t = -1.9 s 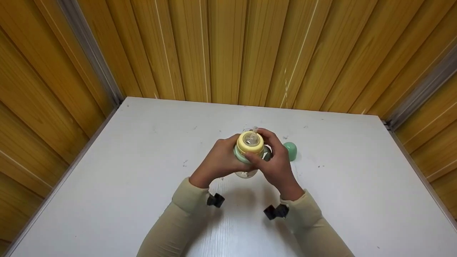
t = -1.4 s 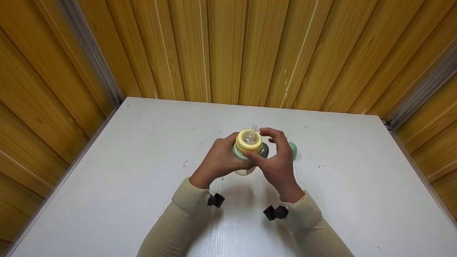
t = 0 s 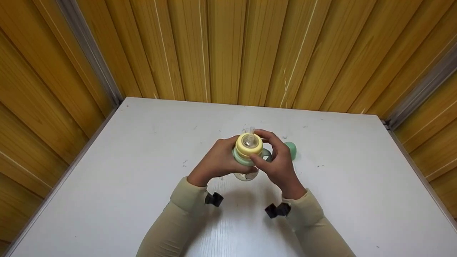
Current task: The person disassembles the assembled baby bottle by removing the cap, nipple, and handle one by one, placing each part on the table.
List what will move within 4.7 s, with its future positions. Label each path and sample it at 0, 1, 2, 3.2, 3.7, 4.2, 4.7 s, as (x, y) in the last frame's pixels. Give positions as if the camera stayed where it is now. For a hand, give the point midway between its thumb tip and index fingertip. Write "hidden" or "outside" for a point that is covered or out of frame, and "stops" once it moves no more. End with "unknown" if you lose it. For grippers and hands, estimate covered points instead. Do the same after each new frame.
clear baby bottle body: (246, 168) (245, 170) (243, 166) (234, 151) (232, 149) stops
yellow ring with clear nipple: (249, 143) (250, 144) (255, 136) (260, 131) (261, 131) stops
mint green bottle handle ring: (248, 156) (247, 157) (245, 154) (234, 141) (232, 139) stops
left hand: (259, 159) (259, 161) (256, 159) (244, 144) (241, 143) stops
right hand: (255, 145) (257, 146) (263, 139) (266, 134) stops

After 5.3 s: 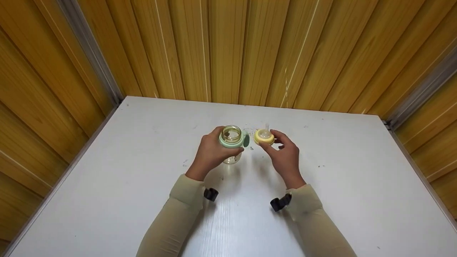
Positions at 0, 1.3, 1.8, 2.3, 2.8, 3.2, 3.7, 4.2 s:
yellow ring with clear nipple: (264, 136) (262, 143) (262, 145) (262, 146) (263, 148) (263, 150) (263, 152) (264, 154)
right hand: (268, 138) (265, 146) (266, 148) (266, 149) (267, 151) (267, 153) stops

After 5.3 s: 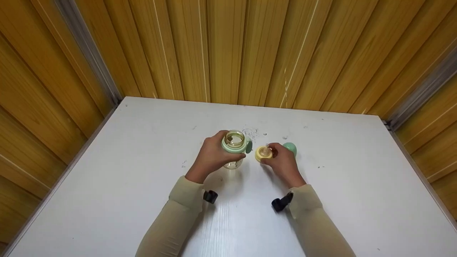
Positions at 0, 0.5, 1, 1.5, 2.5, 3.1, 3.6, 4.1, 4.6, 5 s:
right hand: (269, 155) (270, 152) (270, 149) (267, 148) (261, 150) (258, 151) stops

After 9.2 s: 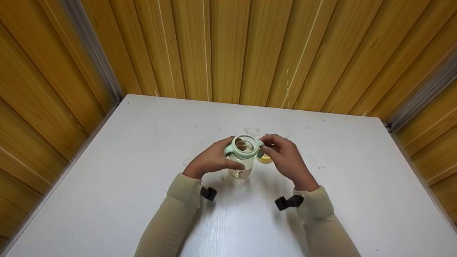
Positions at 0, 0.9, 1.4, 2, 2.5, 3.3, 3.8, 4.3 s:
mint green bottle handle ring: (245, 146) (252, 138) (254, 134) (260, 128) (262, 126) (266, 123) (268, 122) (271, 121)
right hand: (264, 147) (269, 142) (271, 139) (276, 135) (279, 135) (284, 134) (287, 134) (287, 136)

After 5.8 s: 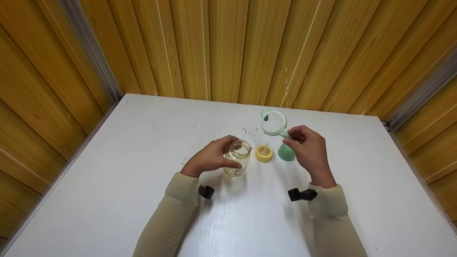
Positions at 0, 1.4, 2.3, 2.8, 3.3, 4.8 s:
mint green bottle handle ring: (273, 123) (279, 128) (281, 131) (282, 133) (282, 137) (282, 144)
right hand: (290, 139) (295, 143) (297, 146) (297, 149) (297, 152) (297, 160)

